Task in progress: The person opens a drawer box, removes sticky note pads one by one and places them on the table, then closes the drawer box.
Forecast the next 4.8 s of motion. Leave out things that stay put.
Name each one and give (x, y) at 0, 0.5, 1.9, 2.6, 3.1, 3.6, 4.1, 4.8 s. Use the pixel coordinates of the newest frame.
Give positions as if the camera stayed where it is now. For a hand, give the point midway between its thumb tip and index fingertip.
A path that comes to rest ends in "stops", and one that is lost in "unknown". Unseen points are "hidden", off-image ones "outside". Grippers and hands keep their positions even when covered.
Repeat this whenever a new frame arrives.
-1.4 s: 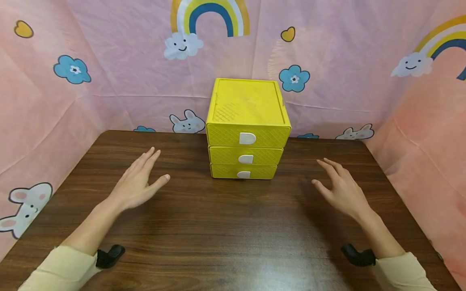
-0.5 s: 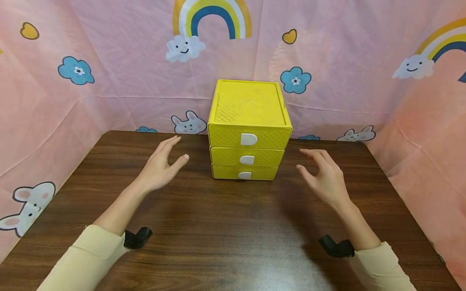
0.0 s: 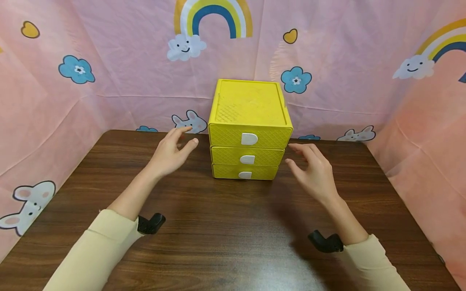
left hand: (188, 133) (193, 118) (207, 103) (210, 105) stops
right hand: (281, 153) (271, 150) (249, 139) (246, 138) (247, 136) (246, 137) (246, 139) (246, 143)

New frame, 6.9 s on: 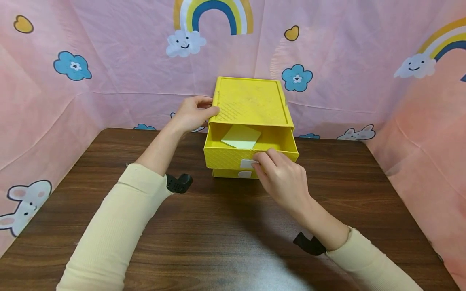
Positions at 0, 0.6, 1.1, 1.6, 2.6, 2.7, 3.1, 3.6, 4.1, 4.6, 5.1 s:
yellow plastic drawer with white handle: (248, 158) (247, 166) (248, 172) (248, 179) (248, 191) (248, 192) (248, 196) (248, 201) (247, 205) stops
right hand: (248, 161) (249, 168) (249, 174) (250, 182) (249, 195) (249, 196) (249, 200) (249, 205) (250, 209) stops

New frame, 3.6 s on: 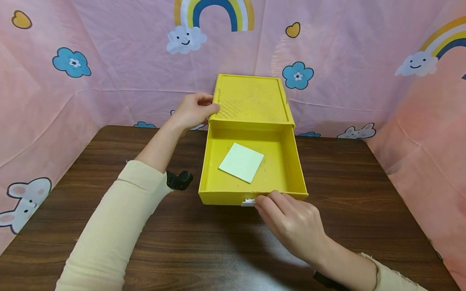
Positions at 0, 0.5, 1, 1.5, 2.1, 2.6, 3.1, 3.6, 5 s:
right hand: (250, 202) (251, 207) (250, 209) (250, 209) (251, 208) (251, 210) (251, 208) (248, 206) (239, 178)

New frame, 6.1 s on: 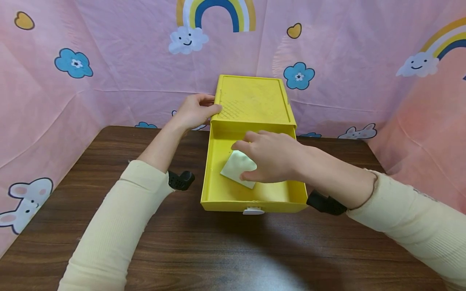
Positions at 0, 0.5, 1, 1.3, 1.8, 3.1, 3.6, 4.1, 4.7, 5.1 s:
pale green sticky note pad: (240, 167) (240, 167) (240, 167) (240, 167) (237, 167) (237, 164) (239, 158) (246, 157) (256, 154) (264, 151)
right hand: (230, 164) (227, 162) (229, 168) (229, 169) (226, 171) (232, 166) (234, 162) (239, 161) (248, 158) (257, 156)

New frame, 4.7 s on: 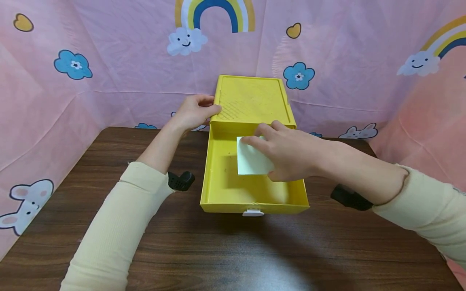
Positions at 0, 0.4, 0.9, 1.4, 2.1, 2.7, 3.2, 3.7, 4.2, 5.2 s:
pale green sticky note pad: (254, 157) (262, 154) (275, 151) (292, 145) (307, 147) (316, 147) (314, 149) (313, 151) (310, 159) (307, 170)
right hand: (247, 159) (256, 157) (268, 155) (283, 150) (296, 149) (305, 149) unknown

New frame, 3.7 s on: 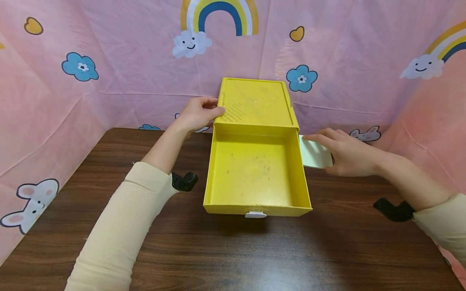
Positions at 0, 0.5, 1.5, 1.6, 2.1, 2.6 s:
pale green sticky note pad: (316, 153) (313, 161) (309, 172) (309, 173) (309, 181) hidden
right hand: (305, 155) (301, 160) (295, 171) (294, 172) (289, 176) (287, 186)

